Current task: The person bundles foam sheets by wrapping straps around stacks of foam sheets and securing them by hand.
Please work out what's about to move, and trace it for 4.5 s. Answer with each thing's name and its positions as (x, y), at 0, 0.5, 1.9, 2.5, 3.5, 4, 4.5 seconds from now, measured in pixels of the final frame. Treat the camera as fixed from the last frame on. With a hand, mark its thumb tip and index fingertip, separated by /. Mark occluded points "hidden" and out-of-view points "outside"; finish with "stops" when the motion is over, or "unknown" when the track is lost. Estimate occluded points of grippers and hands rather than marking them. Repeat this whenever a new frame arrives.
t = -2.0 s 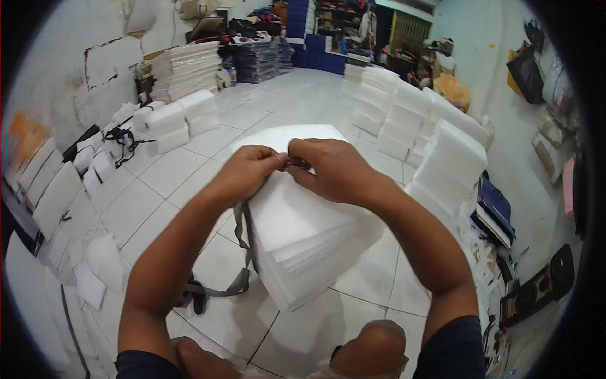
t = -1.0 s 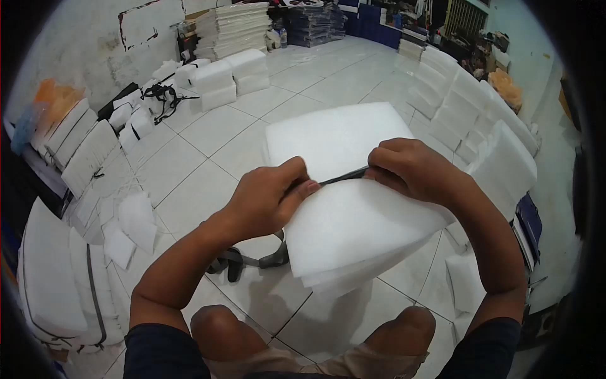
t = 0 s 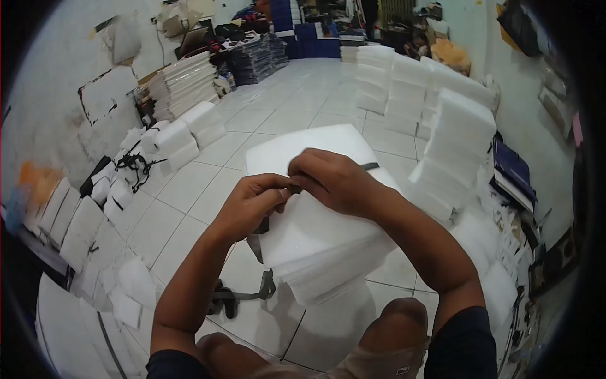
stack of white foam sheets: (317, 218) (322, 215) (321, 217) (307, 216) (302, 232) (172, 271) (97, 285)
grey fabric strap: (294, 185) (287, 180) (307, 181) (301, 189) (276, 219) (176, 265) (93, 299)
long grey fabric strap: (266, 284) (270, 284) (265, 282) (253, 268) (253, 296) stops
small cutter blade: hidden hidden (333, 180) (301, 176) hidden hidden hidden
left hand: (291, 191)/(298, 193) (284, 183)/(286, 183) (268, 193)/(263, 199) (195, 195)/(198, 191) (305, 182)/(302, 178) unknown
right hand: (296, 183)/(298, 173) (295, 187)/(283, 177) (313, 185)/(323, 181) (296, 182)/(312, 186) (450, 118)/(443, 121) unknown

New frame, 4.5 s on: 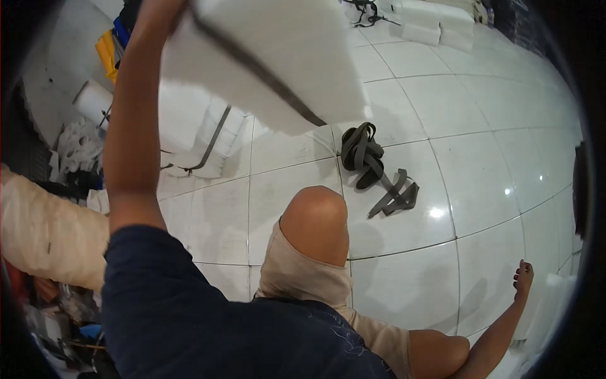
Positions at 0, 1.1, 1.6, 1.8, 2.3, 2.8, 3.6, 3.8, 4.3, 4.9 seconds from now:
stack of white foam sheets: (270, 59) (256, 102) (267, 99) (380, 80) stops
grey fabric strap: (254, 66) (261, 136) (273, 128) (277, 113) stops
long grey fabric strap: (393, 192) (393, 192) (393, 192) (393, 192) (396, 194) (493, 203) (516, 260) (499, 249) (503, 190) (477, 205)
left hand: outside/(184, 2) (229, 165)/(231, 166) (247, 147)/(251, 147) (248, 147)/(251, 150) (375, 217)/(379, 205) (558, 198)/(556, 189) (474, 91)/(471, 93) (426, 76)/(418, 81) (427, 50)/(425, 47) (435, 94)/(435, 91)
right hand: (522, 260)/(520, 264) (516, 304)/(513, 310) (515, 296)/(514, 303) (515, 301)/(512, 308) (515, 293)/(514, 300) (518, 239)/(530, 210) (508, 371)/(502, 370) (518, 359)/(513, 355) unknown

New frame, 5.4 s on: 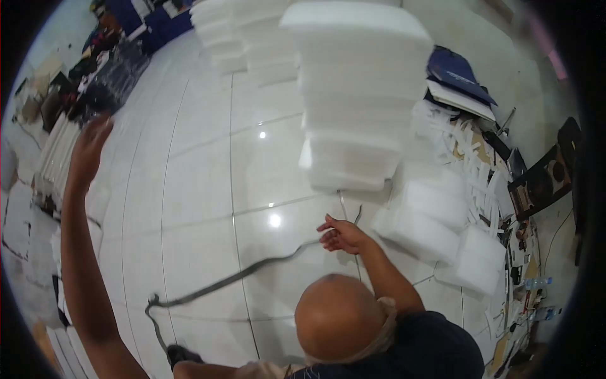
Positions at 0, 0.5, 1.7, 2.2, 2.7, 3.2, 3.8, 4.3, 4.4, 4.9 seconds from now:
stack of white foam sheets: (355, 90) (350, 85) (284, 112) (185, 175) (199, 211) (207, 202) (223, 192) (221, 193) (222, 192) (208, 179)
left hand: (107, 124)/(107, 117) outside (164, 55)/(165, 46) (91, 216)/(103, 207) (152, 248)/(161, 245) (151, 238)/(161, 234) (160, 235)/(170, 233) (160, 236)/(167, 232) (162, 236)/(168, 232) (144, 228)/(153, 220)
right hand: (327, 215)/(320, 232) (368, 190)/(355, 188) (384, 197)/(356, 184) (269, 134)/(270, 136) (250, 151)/(271, 157) (272, 133)/(273, 148) (303, 164)/(300, 170) (300, 161)/(298, 169) (300, 163)/(298, 172) (288, 147)/(282, 156)

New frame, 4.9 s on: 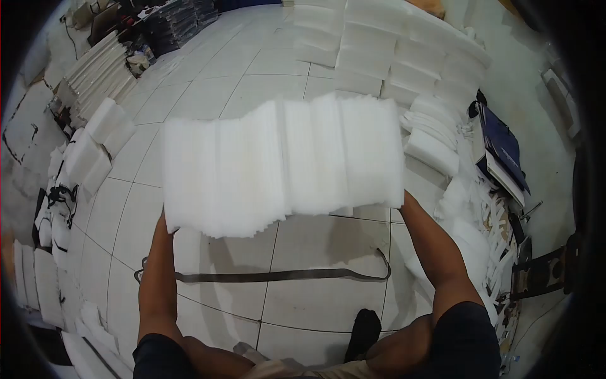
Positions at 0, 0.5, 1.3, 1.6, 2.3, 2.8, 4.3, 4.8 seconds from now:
stack of white foam sheets: (282, 163) (279, 182) (280, 176) (282, 176) (275, 167) (278, 181) (171, 320) (201, 314)
long grey fabric strap: (268, 277) (268, 277) (268, 277) (268, 277) (268, 277) (268, 277) (327, 307) (314, 285)
left hand: (182, 189)/(193, 182) (179, 208)/(190, 205) (184, 198)/(195, 195) (187, 197)/(195, 199) (156, 186)/(171, 178) (196, 212)/(194, 199) (50, 313)/(34, 277) (116, 365)/(77, 289)
right hand: (375, 166)/(360, 170) (377, 165)/(358, 170) (372, 149)/(355, 152) (369, 160)/(356, 161) (370, 150)/(356, 151) (363, 173)/(350, 174) (290, 306)/(299, 310) (333, 288)/(326, 269)

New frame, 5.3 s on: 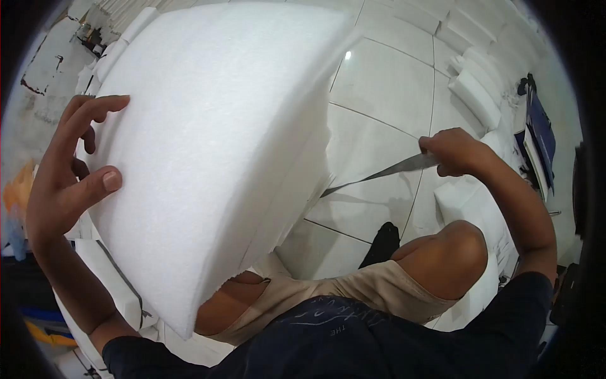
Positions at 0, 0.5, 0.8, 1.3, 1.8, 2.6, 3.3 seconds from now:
stack of white foam sheets: (223, 156) (179, 176) (161, 199) (197, 174) (203, 167) (128, 179) (120, 177)
long grey fabric strap: (402, 167) (403, 135) (342, 70) (165, 215) (159, 176) (271, 176) (269, 157)
left hand: (128, 181)/(112, 105) (134, 174)/(123, 109) (126, 175)/(119, 112) (183, 167)/(177, 143) (169, 147)/(170, 151) (61, 81)/(62, 95) unknown
right hand: (447, 175)/(428, 153) (449, 140)/(438, 109) (264, 75)/(172, 70) (259, 144)/(213, 108) (243, 177)/(233, 104) (191, 200)/(189, 119) (172, 198)/(182, 130)

